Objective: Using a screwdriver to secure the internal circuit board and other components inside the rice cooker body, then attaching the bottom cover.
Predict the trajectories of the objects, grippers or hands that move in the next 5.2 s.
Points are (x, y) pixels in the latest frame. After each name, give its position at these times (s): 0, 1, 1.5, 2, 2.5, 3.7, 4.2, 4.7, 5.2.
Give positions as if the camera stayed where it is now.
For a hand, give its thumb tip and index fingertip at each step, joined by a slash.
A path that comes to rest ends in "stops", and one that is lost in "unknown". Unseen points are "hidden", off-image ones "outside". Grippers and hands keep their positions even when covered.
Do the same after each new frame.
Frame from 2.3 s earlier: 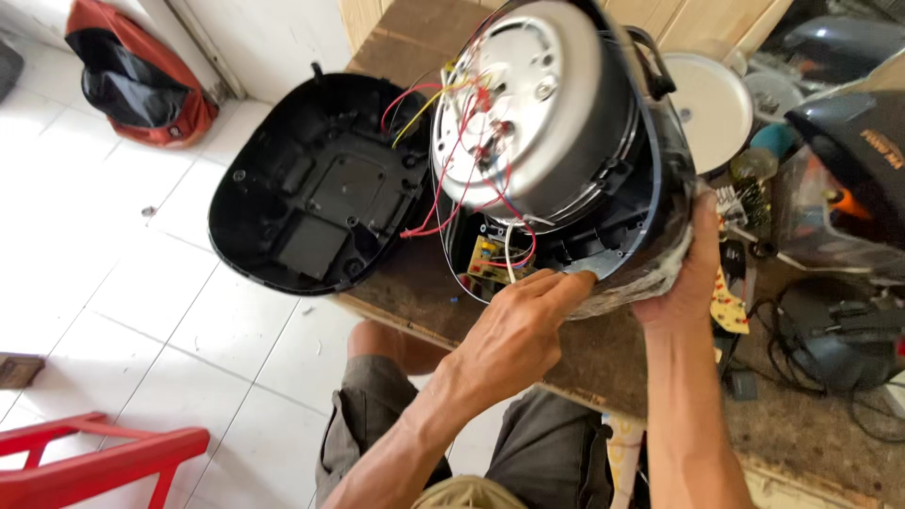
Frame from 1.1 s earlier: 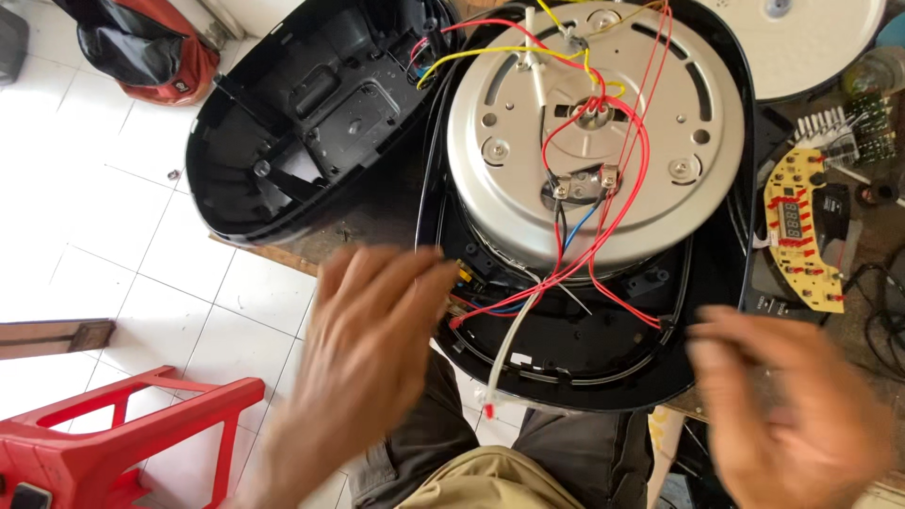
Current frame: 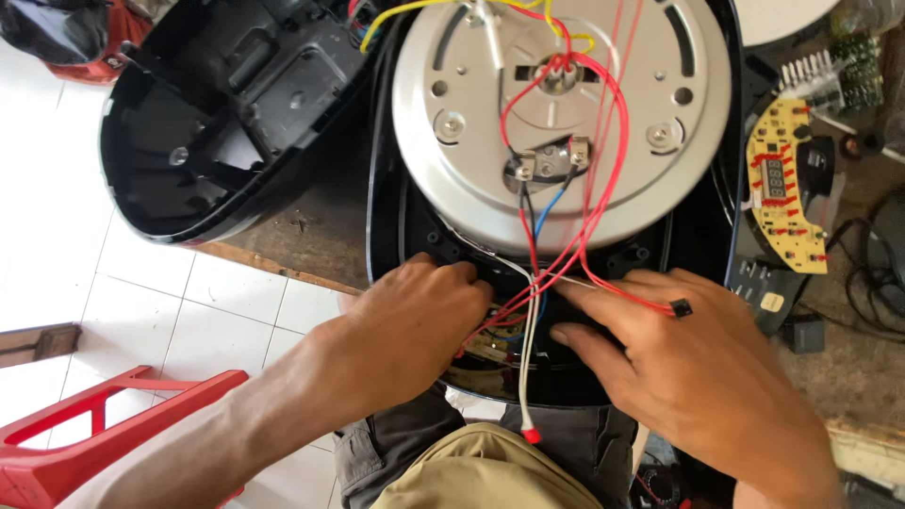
small rectangular circuit board: (498, 331) (540, 326) (506, 325) (512, 330) (528, 323) (521, 318) (530, 322) stops
left hand: (442, 325)/(466, 331) (484, 340)/(496, 352) (449, 365)/(465, 343) (448, 323)/(467, 342) (475, 335)/(504, 326) (466, 338)/(484, 330) (464, 341)/(483, 344) (467, 352)/(481, 340) (446, 348)/(482, 336)
right hand: (562, 334)/(561, 293) (599, 312)/(579, 277) (646, 303)/(637, 276) (630, 297)/(619, 276) (626, 300)/(614, 276) stops

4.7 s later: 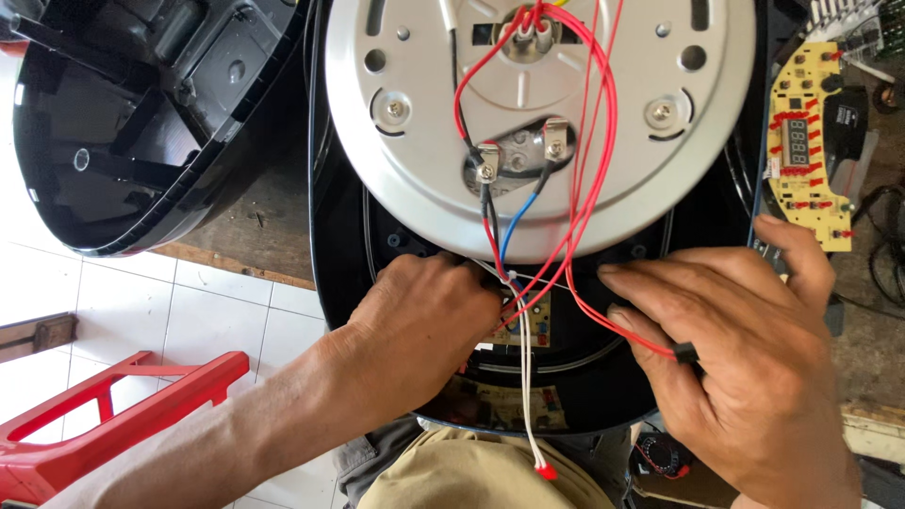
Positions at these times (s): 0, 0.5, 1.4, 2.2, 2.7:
left hand: (451, 350)/(465, 337) (427, 348)/(466, 334) (438, 356)/(471, 325) (446, 350)/(473, 325) (448, 340)/(471, 315)

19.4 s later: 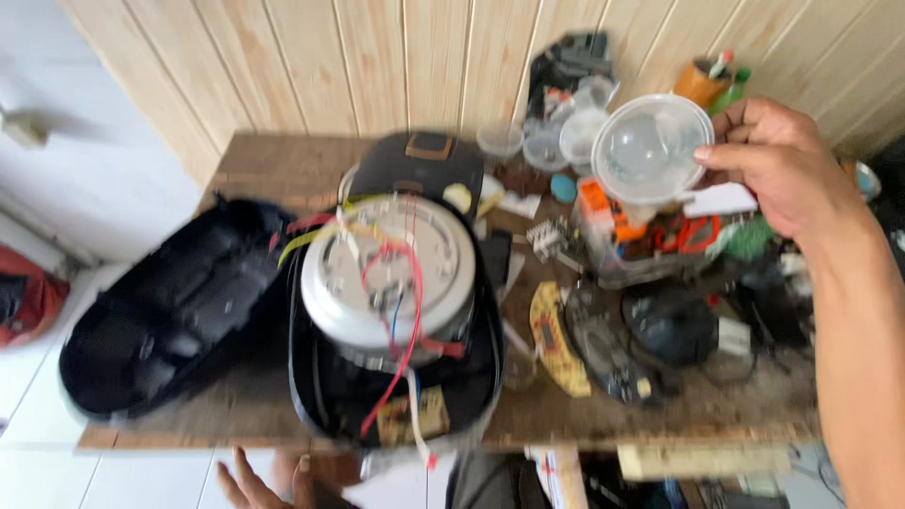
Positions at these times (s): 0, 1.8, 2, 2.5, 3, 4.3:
clear plastic cup: (651, 153) outside outside outside (265, 430) (232, 417)
round clear plastic lid: (652, 146) outside outside (559, 439) hidden (533, 377)
right hand: (697, 154)/(709, 143) outside outside (571, 417)/(579, 407) (564, 364)/(571, 354) (555, 411)/(554, 383)

